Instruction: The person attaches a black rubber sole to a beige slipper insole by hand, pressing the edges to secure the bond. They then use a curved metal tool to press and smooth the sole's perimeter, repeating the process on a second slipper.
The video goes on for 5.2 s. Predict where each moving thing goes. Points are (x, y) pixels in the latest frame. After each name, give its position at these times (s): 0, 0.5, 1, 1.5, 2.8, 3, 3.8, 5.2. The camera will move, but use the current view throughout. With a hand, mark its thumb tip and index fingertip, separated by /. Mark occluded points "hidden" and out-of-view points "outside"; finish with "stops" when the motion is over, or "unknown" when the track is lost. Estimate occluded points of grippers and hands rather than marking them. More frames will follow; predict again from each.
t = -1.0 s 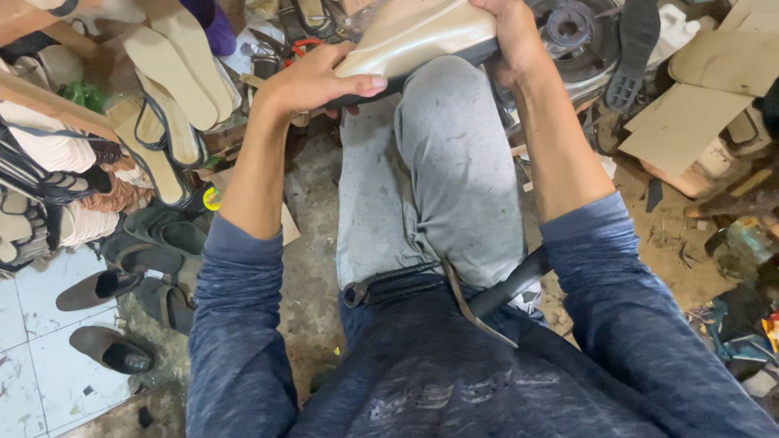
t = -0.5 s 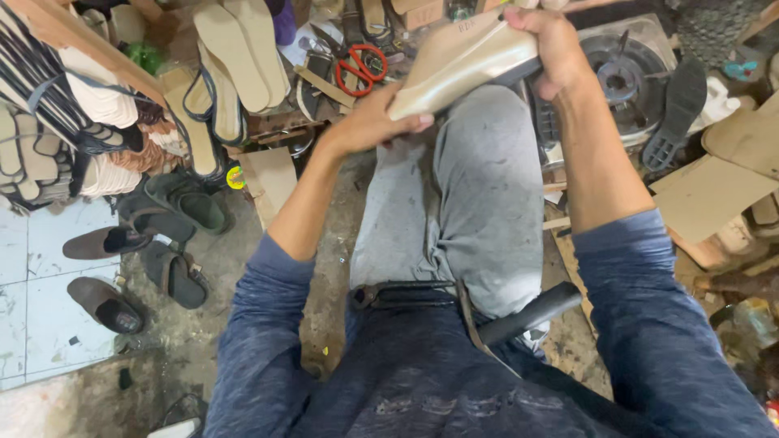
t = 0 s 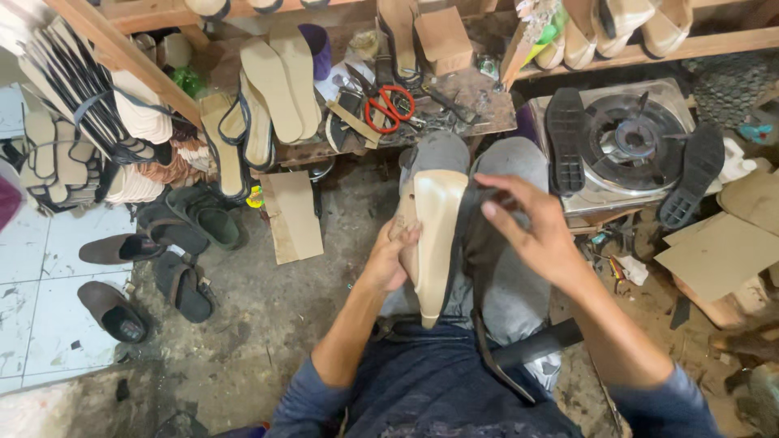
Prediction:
beige slipper with black sole: (436, 241) (471, 237) (469, 232) (471, 227) (498, 193) (494, 186) (472, 255) (478, 256)
curved metal hammer with black handle: (511, 355) (518, 345) (567, 219) (560, 191) (597, 236) (589, 212) (570, 320) (551, 250)
left hand: (416, 227)/(424, 208) (456, 222)/(463, 207) (480, 191)/(491, 190) (483, 203)/(492, 198) (501, 218)/(500, 210) (497, 218)/(500, 210) (466, 276)/(478, 274) (478, 287)/(477, 280)
right hand: (483, 217)/(476, 185) (536, 370)/(514, 337) (553, 238)/(543, 225) (534, 208)/(525, 203) (573, 257)/(560, 238) (568, 231)/(548, 219) (550, 318)/(533, 312) (533, 256)/(531, 253)

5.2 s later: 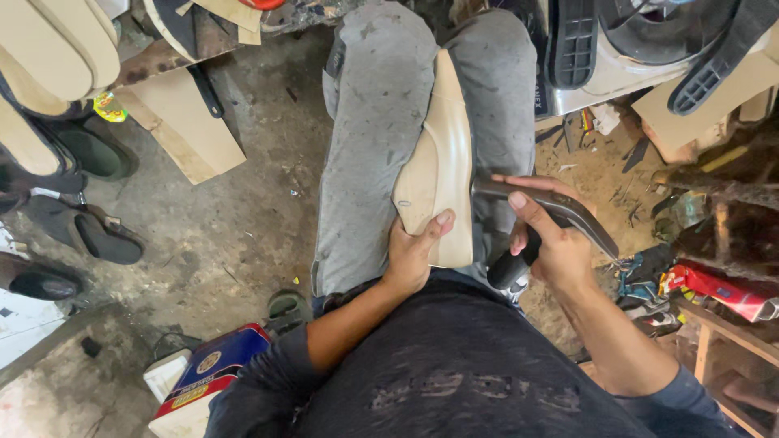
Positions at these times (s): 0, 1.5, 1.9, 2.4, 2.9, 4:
beige slipper with black sole: (441, 170) (428, 166) (413, 87) (414, 60) (403, 64) (402, 65)
curved metal hammer with black handle: (543, 213) (549, 140) (593, 150) (577, 91) (546, 93) (547, 87)
left hand: (443, 216)/(440, 198) (427, 210)/(425, 184) (315, 91)/(309, 56) (324, 33)/(317, 16) (331, 42)/(319, 24) (348, 52)/(320, 15)
right hand: (515, 200)/(511, 184) (527, 122)/(508, 107) (558, 131)/(553, 109) (506, 95)/(502, 61) (476, 104)/(470, 72) (474, 101)/(466, 70)

